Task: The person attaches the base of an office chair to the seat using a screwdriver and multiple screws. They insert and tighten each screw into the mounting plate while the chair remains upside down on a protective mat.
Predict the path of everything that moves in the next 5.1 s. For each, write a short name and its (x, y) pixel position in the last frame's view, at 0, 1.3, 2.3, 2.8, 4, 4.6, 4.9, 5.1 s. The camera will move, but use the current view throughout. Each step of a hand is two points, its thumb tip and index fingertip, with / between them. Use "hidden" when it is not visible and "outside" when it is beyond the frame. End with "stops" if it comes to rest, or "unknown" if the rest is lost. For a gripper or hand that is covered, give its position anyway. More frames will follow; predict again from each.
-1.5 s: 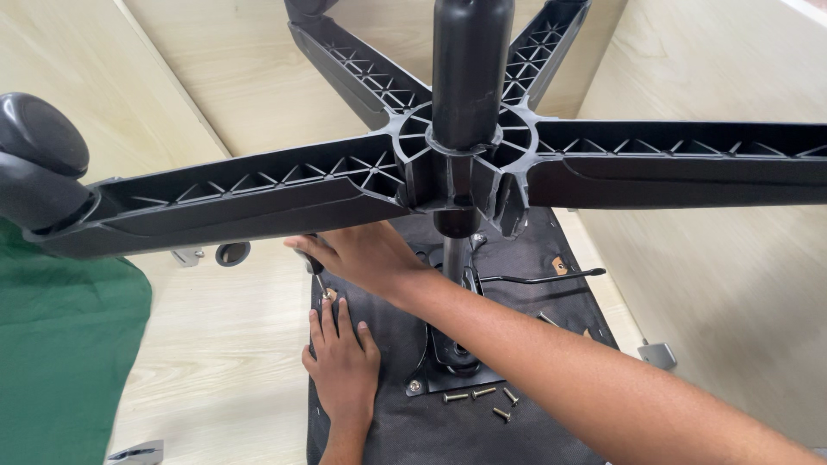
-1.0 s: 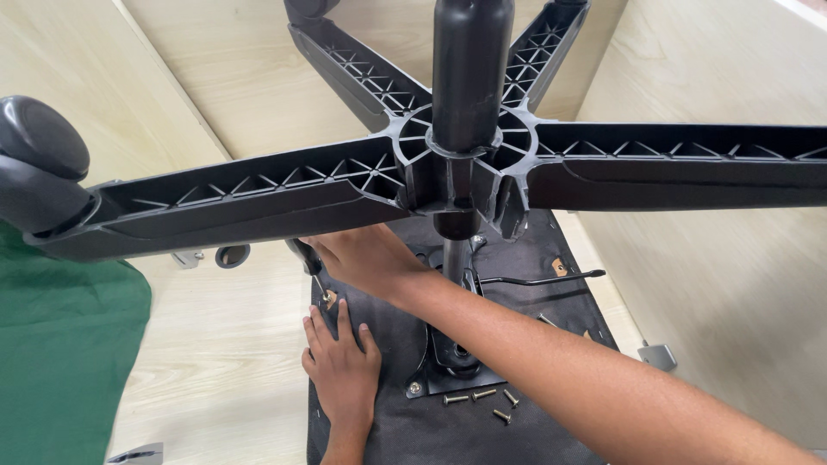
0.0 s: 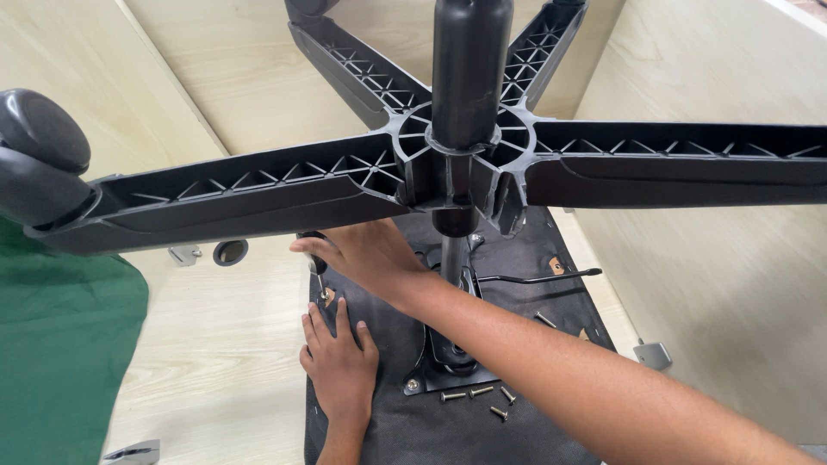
right hand: (296, 247)/(313, 233) (294, 245)/(310, 219) (288, 245)/(306, 222) (292, 239)/(305, 225) (290, 247)/(308, 222) (287, 253)/(304, 236) (291, 248)/(295, 238) (290, 252)/(302, 236)

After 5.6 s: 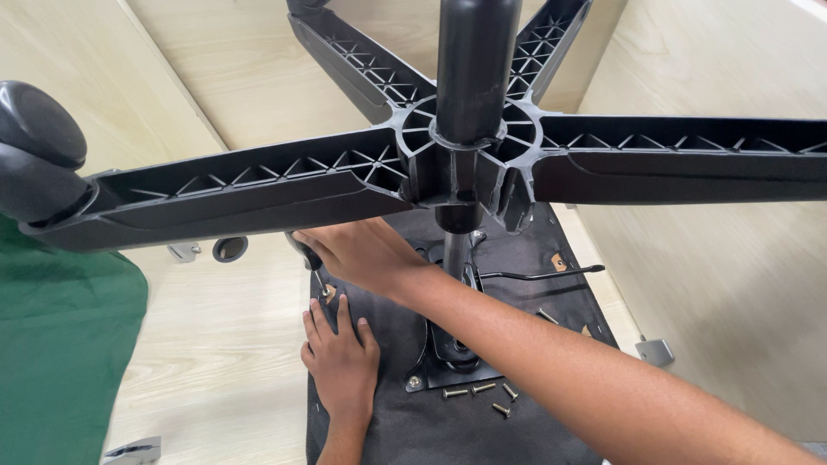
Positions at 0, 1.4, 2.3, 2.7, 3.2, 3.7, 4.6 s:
right hand: (294, 241)/(303, 233) (293, 246)/(304, 227) (308, 245)/(319, 240) (300, 250)/(310, 232) (311, 242)/(311, 243) (302, 237)/(319, 235) (301, 242)/(308, 233)

